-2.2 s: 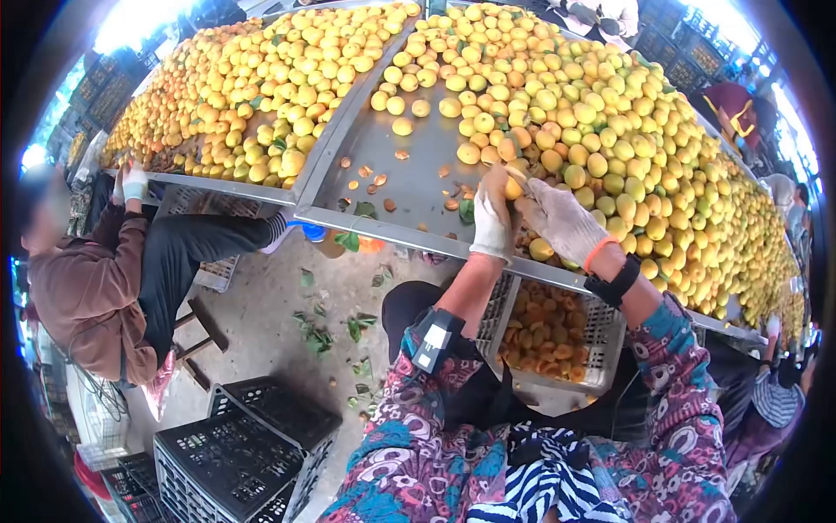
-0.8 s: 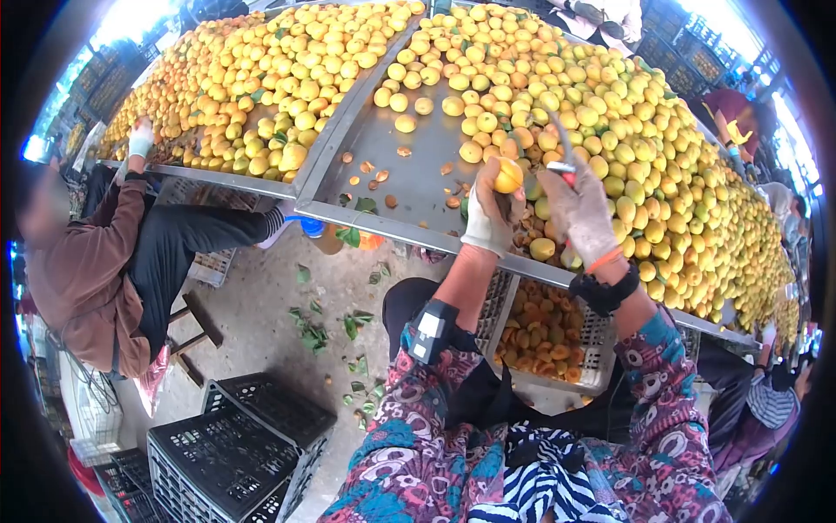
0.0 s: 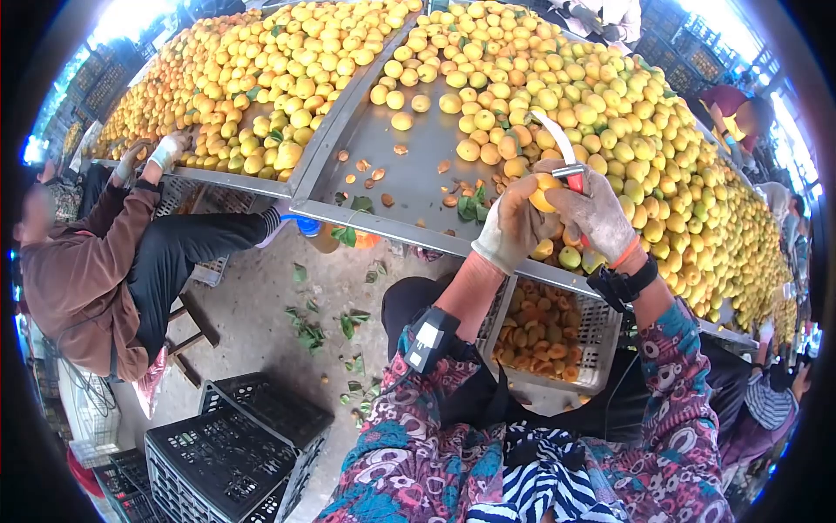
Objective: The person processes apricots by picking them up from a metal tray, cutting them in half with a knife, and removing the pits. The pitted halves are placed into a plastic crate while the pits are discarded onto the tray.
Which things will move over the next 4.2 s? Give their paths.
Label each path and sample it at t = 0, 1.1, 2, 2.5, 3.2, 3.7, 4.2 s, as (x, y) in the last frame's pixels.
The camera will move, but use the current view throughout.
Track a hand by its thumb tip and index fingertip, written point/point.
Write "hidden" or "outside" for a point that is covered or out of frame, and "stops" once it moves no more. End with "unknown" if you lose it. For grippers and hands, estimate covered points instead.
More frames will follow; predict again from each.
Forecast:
curved knife with red handle: (570, 165) (548, 143) (622, 298) (642, 270) (608, 112) (591, 104) (581, 105)
yellow apricot: (545, 192) (525, 177) (544, 193) (541, 196) (525, 194) (520, 191) (513, 194)
apricot half: hidden (529, 168) (605, 325) hidden hidden hidden hidden
left hand: (531, 178)/(558, 169) (524, 202)/(524, 196) (534, 186)/(553, 174) (529, 172)/(548, 176) (505, 162)/(529, 178) (504, 164)/(518, 176) (517, 196)/(504, 187)
right hand: (550, 199)/(544, 175) (531, 162)/(538, 150) (614, 315)/(611, 302) (631, 282)/(622, 278) (594, 107)/(576, 114) (576, 103)/(563, 104) (569, 106)/(552, 121)

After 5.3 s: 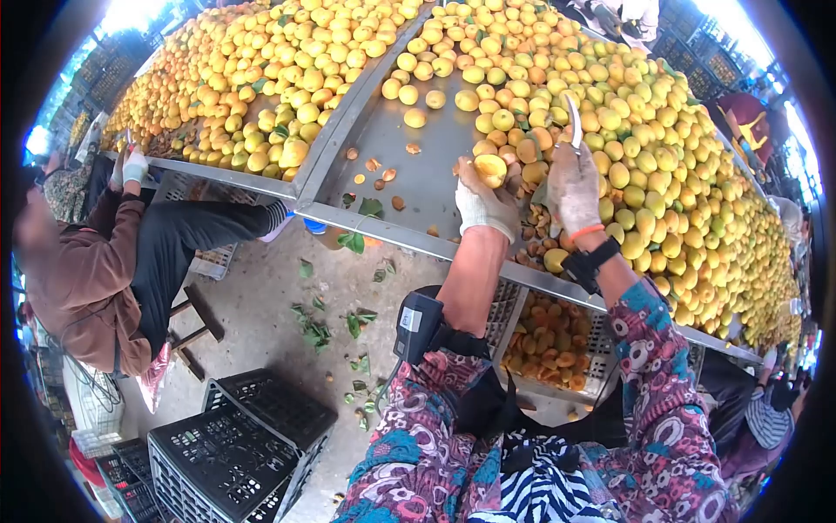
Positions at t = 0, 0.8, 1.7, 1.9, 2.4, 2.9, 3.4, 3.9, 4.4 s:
curved knife with red handle: (576, 139) (711, 279) (615, 260) (583, 246) (577, 232) (582, 236) (596, 239) (565, 212) (555, 214)
yellow apricot: (490, 170) (612, 351) hidden hidden hidden hidden hidden hidden hidden
yellow apricot: hidden hidden (562, 212) (539, 204) (537, 200) (544, 209) (561, 214) (551, 194) (544, 192)
left hand: (459, 162)/(489, 152) (633, 303)/(627, 296) (572, 233)/(569, 197) (548, 222)/(546, 184) (533, 202)/(544, 179) (551, 223)/(548, 188) (572, 234)/(567, 198) (549, 189)/(557, 190) (543, 190)/(536, 177)
right hand: (553, 148)/(551, 147) (697, 285)/(687, 286) (611, 272)/(603, 275) (578, 262)/(575, 267) (574, 254)/(575, 246) (580, 259)/(584, 250) (593, 261)/(592, 260) (557, 226)/(562, 209) (546, 230)/(544, 216)

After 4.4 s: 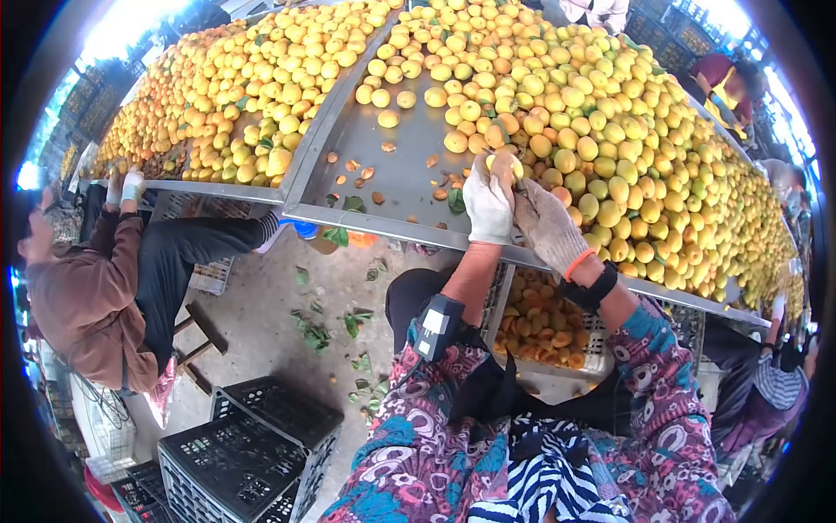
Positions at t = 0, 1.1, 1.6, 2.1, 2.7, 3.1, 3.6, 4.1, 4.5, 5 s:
curved knife with red handle: (520, 187) (645, 216) (660, 203) (622, 98) (547, 101) (517, 110) (514, 125) (545, 79) (545, 93) (538, 73)
yellow apricot: (507, 167) (500, 191) (499, 179) (521, 180) (501, 190) (500, 190) (498, 189) (497, 189) (505, 192) (509, 174)
left hand: (504, 165)/(497, 155) (588, 247)/(577, 223) (510, 200)/(499, 181) (507, 163)/(528, 175) (483, 161)/(500, 158) (488, 166)/(502, 167) (494, 160)/(507, 157) (506, 175)/(500, 152) (518, 183)/(514, 161) (493, 148)/(502, 148)
right hand: (513, 202)/(510, 191) (635, 224)/(631, 233) (651, 209)/(640, 220) (607, 94)/(584, 106) (535, 99)/(528, 87) (489, 128)/(492, 111) (478, 142)/(485, 123) (527, 91)/(521, 91) (532, 92)/(523, 110) (533, 70)/(525, 84)

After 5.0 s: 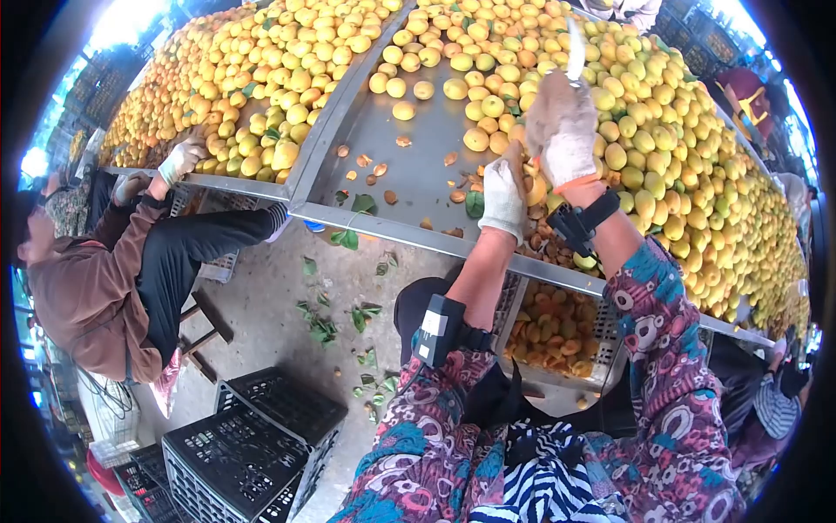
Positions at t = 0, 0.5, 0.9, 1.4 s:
curved knife with red handle: (575, 76) (564, 111) (617, 110) (749, 274)
yellow apricot: (534, 184) (527, 201) (516, 165) hidden
left hand: (518, 153)/(528, 152) (512, 163)/(524, 159) (493, 139)/(509, 144) (612, 269)/(595, 259)
right hand: (569, 72)/(559, 86) (549, 106)/(545, 120) (603, 111)/(596, 122) (740, 271)/(725, 274)

